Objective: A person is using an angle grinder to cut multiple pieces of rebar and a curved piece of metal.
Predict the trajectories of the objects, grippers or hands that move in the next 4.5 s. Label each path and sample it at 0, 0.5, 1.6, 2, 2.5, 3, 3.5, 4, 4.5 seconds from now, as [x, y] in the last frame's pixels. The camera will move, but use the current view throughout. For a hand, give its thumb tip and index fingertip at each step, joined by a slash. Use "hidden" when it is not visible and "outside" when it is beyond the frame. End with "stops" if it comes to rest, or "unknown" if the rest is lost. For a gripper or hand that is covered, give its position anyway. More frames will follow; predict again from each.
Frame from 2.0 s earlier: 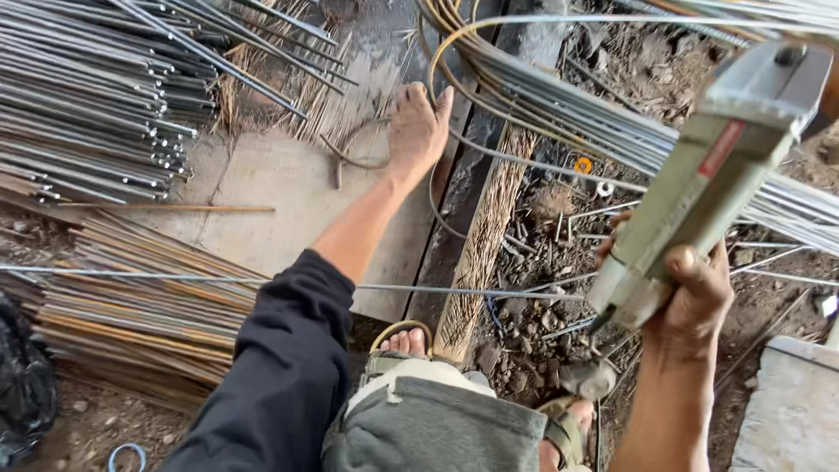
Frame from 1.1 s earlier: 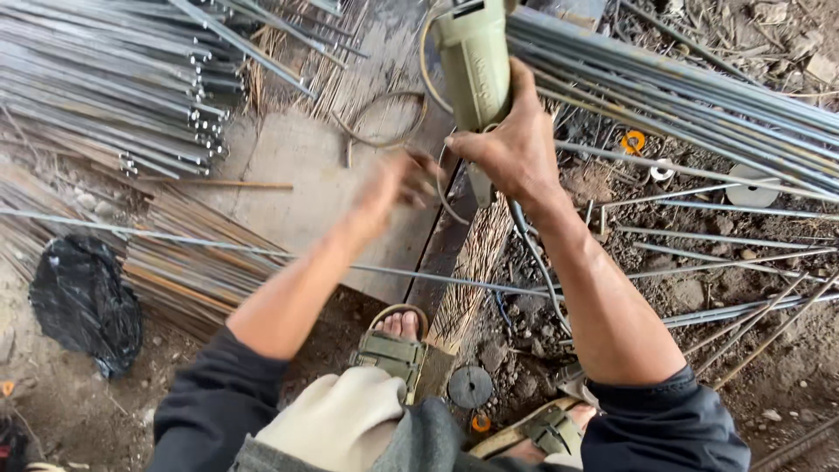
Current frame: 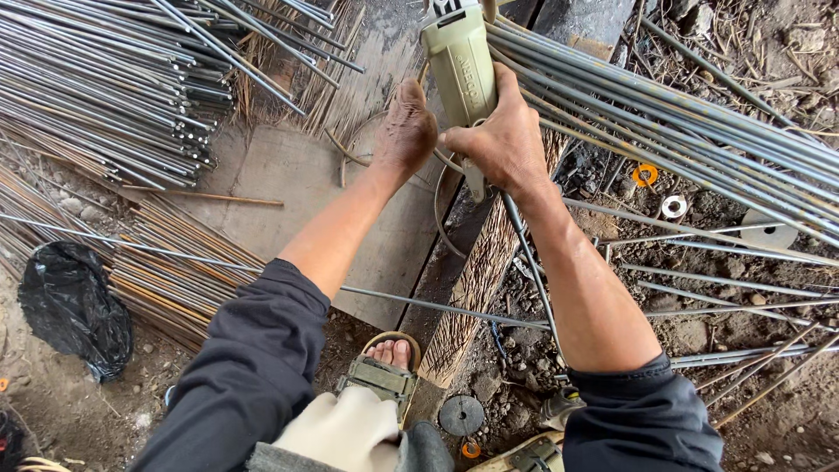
long gray rebar rod: [695, 232] [699, 232] [722, 239] [718, 238] [720, 238] [714, 237] [713, 238] [712, 235] [712, 231]
left hand: [421, 116]/[418, 92] [417, 121]/[423, 107] [420, 116]/[421, 109] [418, 114]/[421, 109] [418, 102]/[423, 107] [419, 116]/[423, 112] [424, 121]/[424, 112] [428, 121]/[425, 115] [424, 119]/[422, 109]

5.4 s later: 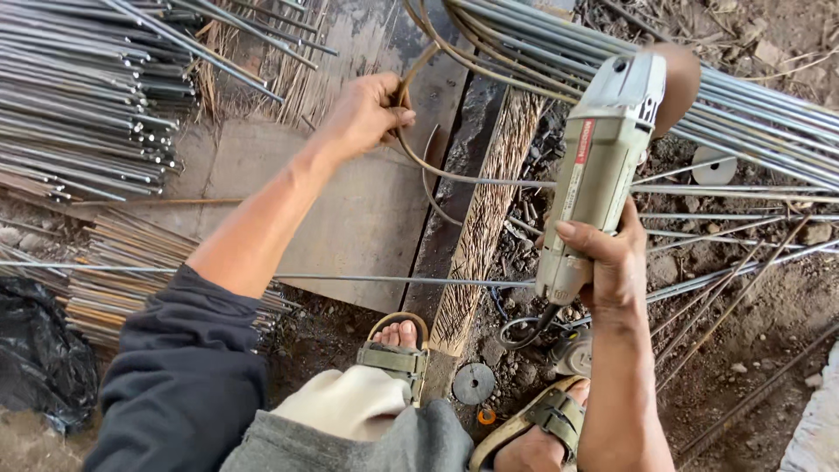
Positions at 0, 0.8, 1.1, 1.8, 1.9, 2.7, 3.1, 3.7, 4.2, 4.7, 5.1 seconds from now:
green angle grinder: [599, 170] [523, 253] [503, 249] [495, 245] [494, 247] [492, 257] [495, 246] stops
curved rusty rebar piece: [400, 118] [510, 155] [509, 157] [502, 155] [502, 155] [499, 156] [501, 158] [500, 152] [494, 148] [499, 152] [500, 154]
long gray rebar rod: [695, 190] [734, 224] [719, 223] [718, 223] [714, 222] [712, 224] [720, 228] [723, 230] [718, 221] [717, 225] [719, 228]
left hand: [409, 118]/[407, 120] [485, 159]/[476, 151] [482, 159]/[474, 148] stops
right hand: [565, 240]/[587, 187] [485, 311]/[525, 263] [468, 300]/[513, 260] [458, 294]/[499, 258] [458, 296]/[500, 258] [456, 309]/[498, 271] [460, 297]/[500, 258] stops

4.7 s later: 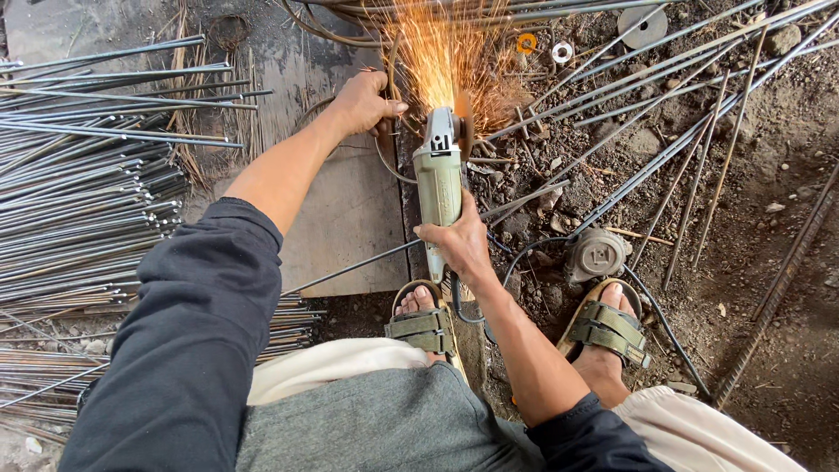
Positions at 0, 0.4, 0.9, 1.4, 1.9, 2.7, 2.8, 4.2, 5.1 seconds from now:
green angle grinder: [439, 181] [440, 182] [440, 183] [440, 186] [440, 186] [448, 195] [464, 176] [568, 126] [710, 96]
curved rusty rebar piece: [393, 92] [393, 92] [393, 92] [392, 93] [389, 96] [324, 125] [298, 151] [312, 153] [312, 153]
long gray rebar rod: [649, 73] [651, 75] [647, 78] [646, 74] [642, 76] [632, 62] stops
left hand: [407, 113]/[395, 108] [406, 115]/[396, 110] [405, 114]/[394, 109] [404, 114]/[393, 110] [403, 116]/[393, 112] [334, 125]/[331, 127] [306, 147]/[303, 148] [498, 265]/[499, 249] [433, 234]/[423, 226]
right hand: [421, 233]/[456, 194] [421, 235]/[456, 194] [423, 236]/[454, 195] [422, 238]/[454, 196] [423, 239]/[456, 196] [425, 255]/[463, 203] [434, 241]/[475, 191] [534, 173]/[601, 161] [638, 147]/[706, 125]

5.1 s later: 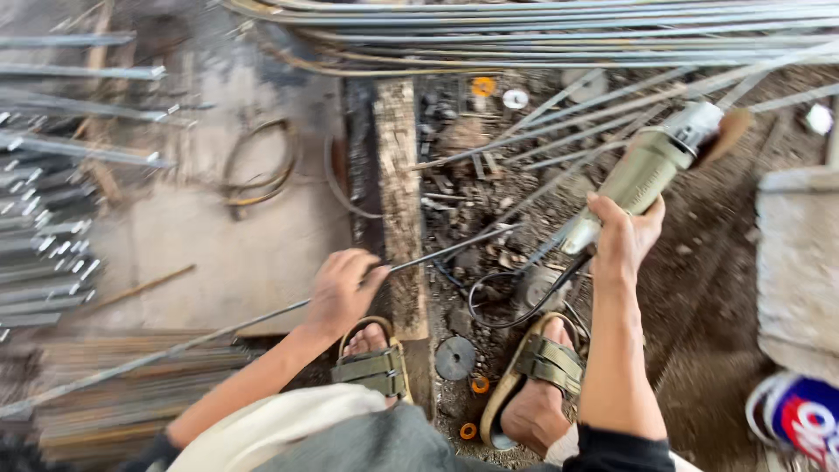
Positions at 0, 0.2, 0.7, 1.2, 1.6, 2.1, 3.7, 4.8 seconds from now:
green angle grinder: [645, 170] [692, 188] [719, 200] [709, 190] [704, 191] [706, 191] [709, 203] [709, 203]
straight gray rebar rod: [282, 311] [308, 305] [310, 300] [301, 302] [295, 306] [270, 310] [421, 195] [536, 209]
long gray rebar rod: [577, 119] [577, 119] [577, 119] [577, 119] [577, 119] [577, 119] [577, 119] [556, 102]
left hand: [389, 278]/[378, 268] [354, 287]/[344, 282] [336, 304]/[325, 300] [334, 307]/[321, 304] [303, 320]/[282, 308] [264, 327]/[251, 331] [420, 218]/[393, 240] [369, 173]/[372, 181]
right hand: [583, 206]/[639, 191] [631, 215]/[703, 208] [685, 244]/[752, 220] [664, 232]/[737, 208] [658, 225]/[727, 206] [664, 221]/[733, 214] [821, 42]/[766, 38] [637, 132]/[661, 130]

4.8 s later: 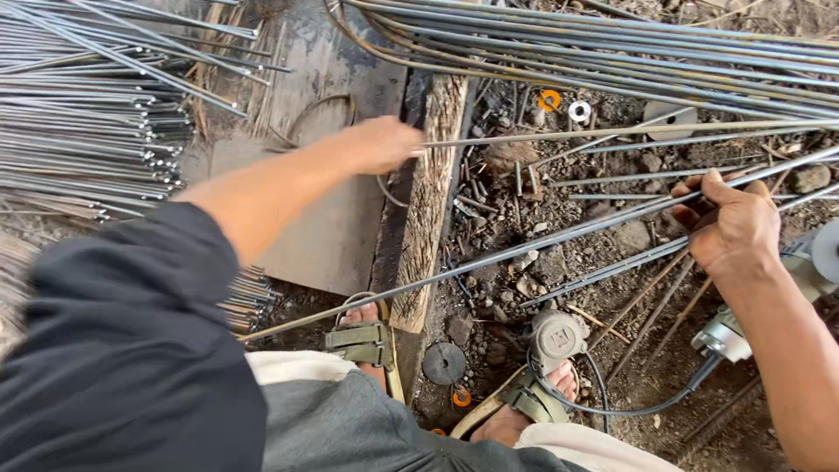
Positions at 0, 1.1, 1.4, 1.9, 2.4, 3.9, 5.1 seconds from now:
straight gray rebar rod: [551, 240] [437, 145] [431, 146] [422, 137] [430, 134] [465, 183] [363, 155]
long gray rebar rod: [616, 131] [456, 118] [453, 121] [452, 123] [464, 126] [619, 172] [475, 154]
left hand: [402, 161]/[402, 169] [337, 163]/[315, 135] [304, 155]/[310, 126] [292, 144]/[301, 116] [321, 141]/[316, 139] [251, 171]/[240, 152] [217, 186]/[202, 180]
right hand: [705, 187]/[735, 191] [729, 133]/[721, 123] [712, 144]/[703, 142] [704, 117]/[689, 129] [707, 120]/[701, 122] [565, 168]/[527, 178] [505, 158]/[540, 153]

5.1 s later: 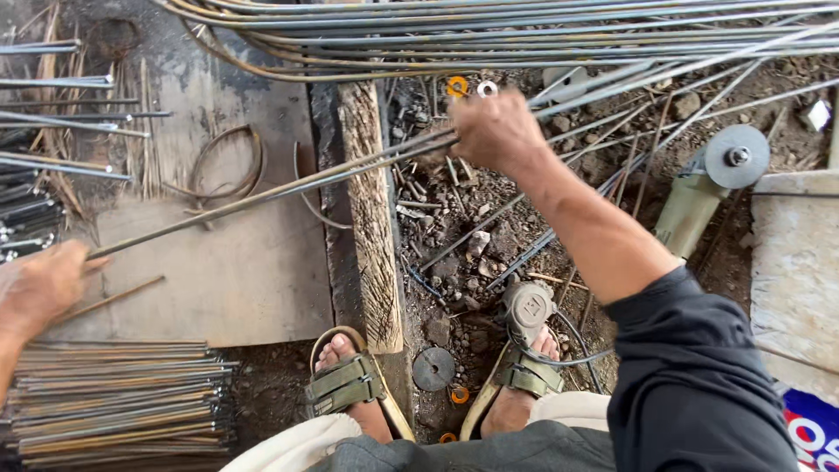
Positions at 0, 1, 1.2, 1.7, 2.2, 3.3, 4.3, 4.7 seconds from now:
green angle grinder: [695, 203] [695, 203] [695, 203] [693, 195] [658, 252] [359, 236] [362, 242] [359, 243]
straight gray rebar rod: [295, 186] [174, 256] [184, 257] [221, 247] [184, 251] [173, 271] [187, 264] [174, 266]
long gray rebar rod: [406, 155] [411, 192] [432, 190] [464, 174] [435, 174] [433, 188] [437, 180] [436, 179]
left hand: [114, 265]/[91, 264] [192, 271]/[183, 274] [194, 263]/[187, 270] [188, 249]/[178, 262] [203, 258]/[192, 259] [372, 335]/[397, 349] [300, 228]/[278, 233] [300, 228]/[280, 232]
right hand: [440, 151]/[472, 139] [187, 268]/[220, 266] [199, 278]/[217, 257] [652, 197]/[698, 216] [645, 219]/[645, 224] [331, 307]/[380, 243] [345, 303]/[388, 246] [341, 306]/[385, 248]

